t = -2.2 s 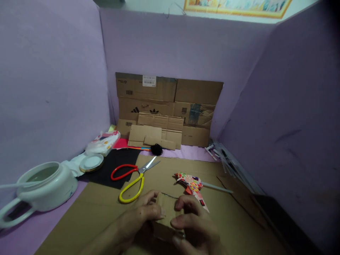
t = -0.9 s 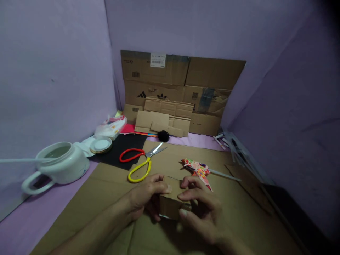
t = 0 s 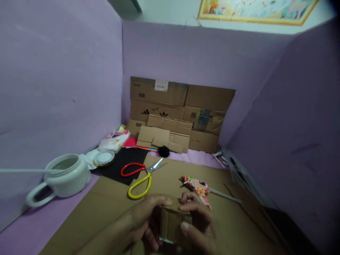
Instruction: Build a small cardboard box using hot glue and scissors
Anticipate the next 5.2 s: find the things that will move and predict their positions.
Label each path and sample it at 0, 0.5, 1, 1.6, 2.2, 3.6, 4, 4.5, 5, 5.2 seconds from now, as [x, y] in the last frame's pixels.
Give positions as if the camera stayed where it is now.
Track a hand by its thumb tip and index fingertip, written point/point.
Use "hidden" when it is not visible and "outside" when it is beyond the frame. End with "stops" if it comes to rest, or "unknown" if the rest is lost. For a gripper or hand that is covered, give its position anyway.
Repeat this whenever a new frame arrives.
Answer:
small cardboard box: [175, 225] [176, 223] [177, 223] [184, 214] [177, 203] [185, 232] stops
left hand: [171, 201]/[174, 212] [173, 203]/[173, 210] [171, 193]/[173, 224] [182, 241]/[178, 191] [177, 222]/[168, 184] [172, 228]/[178, 210] [174, 232]/[178, 210] [171, 228]/[176, 210] [173, 220]/[174, 209] [173, 223]/[175, 209]
right hand: [185, 227]/[181, 213] [183, 226]/[181, 214] [184, 221]/[182, 208] [191, 210]/[187, 198] [198, 247]/[183, 186] outside/[186, 212] outside/[187, 212] outside/[187, 210] outside/[186, 209] outside/[186, 210]

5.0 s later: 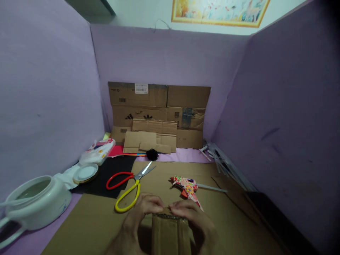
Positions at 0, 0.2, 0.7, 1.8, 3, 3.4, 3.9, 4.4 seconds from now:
small cardboard box: [171, 236] [171, 237] [171, 236] [172, 244] [171, 239] stops
left hand: [160, 228]/[161, 215] [161, 231]/[161, 216] [165, 251]/[164, 222] outside/[169, 223] outside/[168, 218] outside/[168, 216] outside/[167, 218] outside/[170, 214]
right hand: outside/[172, 213] outside/[172, 214] [183, 237]/[173, 204] outside/[169, 222] outside/[168, 220] [181, 254]/[167, 219] [177, 247]/[166, 217] outside/[170, 215]

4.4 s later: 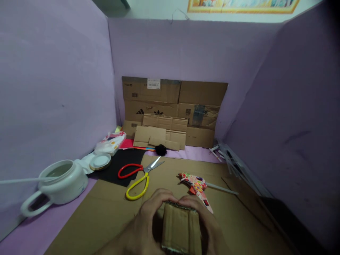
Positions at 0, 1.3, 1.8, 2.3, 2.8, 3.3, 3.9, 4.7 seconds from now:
left hand: [178, 252]/[179, 207] [179, 254]/[178, 206] [176, 250]/[179, 206] [176, 250]/[179, 206] [174, 252]/[179, 209] [174, 249]/[177, 212] [177, 250]/[177, 212] [177, 242]/[177, 211]
right hand: [183, 249]/[180, 208] [180, 248]/[179, 208] [185, 243]/[179, 210] [180, 246]/[179, 207] [178, 251]/[180, 212] [178, 251]/[178, 212] outside/[178, 212] [191, 248]/[177, 214]

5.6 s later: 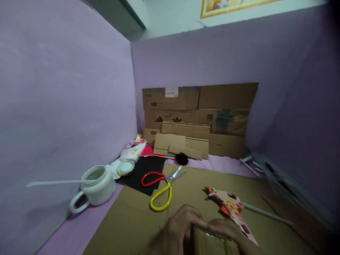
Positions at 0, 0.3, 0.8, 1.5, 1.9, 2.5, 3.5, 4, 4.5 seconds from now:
small cardboard box: [214, 244] [201, 228] [211, 249] outside outside [213, 243] [209, 229] [214, 254] [209, 231]
left hand: [199, 240]/[207, 231] [204, 247]/[206, 230] outside/[208, 232] outside/[207, 233] outside/[207, 234] [188, 239]/[190, 197] outside/[194, 198] outside/[205, 228] [212, 254]/[207, 212]

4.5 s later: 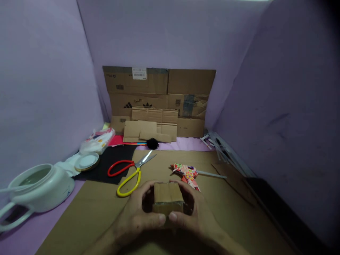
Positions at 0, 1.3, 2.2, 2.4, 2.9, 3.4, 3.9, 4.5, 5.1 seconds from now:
small cardboard box: [168, 202] [167, 193] [155, 188] [155, 188] [165, 209] [170, 204] [170, 207] [168, 209] [167, 213]
left hand: [168, 220]/[169, 186] [168, 205]/[158, 178] [152, 190]/[152, 171] [150, 191]/[150, 170] [155, 200]/[161, 191] [163, 215]/[162, 180] [169, 214]/[158, 178] [165, 203]/[162, 189] [165, 207]/[163, 198]
right hand: [170, 218]/[166, 184] [180, 194]/[177, 201] [202, 180]/[206, 210] [185, 191]/[179, 196] outside/[175, 179] [178, 223]/[172, 185] [177, 219]/[172, 190] [173, 205]/[173, 196] [171, 207]/[172, 200]

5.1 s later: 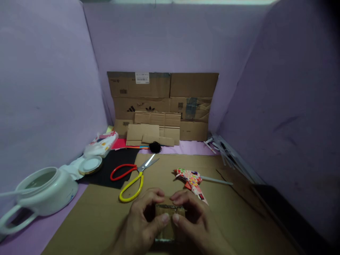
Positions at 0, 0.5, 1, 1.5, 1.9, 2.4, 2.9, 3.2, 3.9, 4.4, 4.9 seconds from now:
small cardboard box: [170, 221] [170, 222] [170, 221] [170, 216] [173, 210] [172, 212] [172, 218] [171, 210] [171, 209] [171, 211] [152, 197]
left hand: [168, 215]/[166, 205] [170, 215]/[168, 207] [168, 215]/[167, 206] [167, 217]/[164, 204] [170, 207]/[166, 191] [172, 214]/[170, 195] [171, 220]/[170, 197] [170, 210]/[169, 189] [171, 207]/[171, 195] [171, 208]/[172, 198] [146, 183]/[154, 182]
right hand: [174, 215]/[175, 208] [174, 216]/[176, 209] [174, 216]/[176, 208] [174, 220]/[177, 208] [175, 214]/[175, 194] [174, 214]/[172, 196] [176, 224]/[172, 199] [175, 212]/[172, 194] [175, 211]/[174, 194] [175, 209]/[174, 195] [190, 202]/[179, 182]

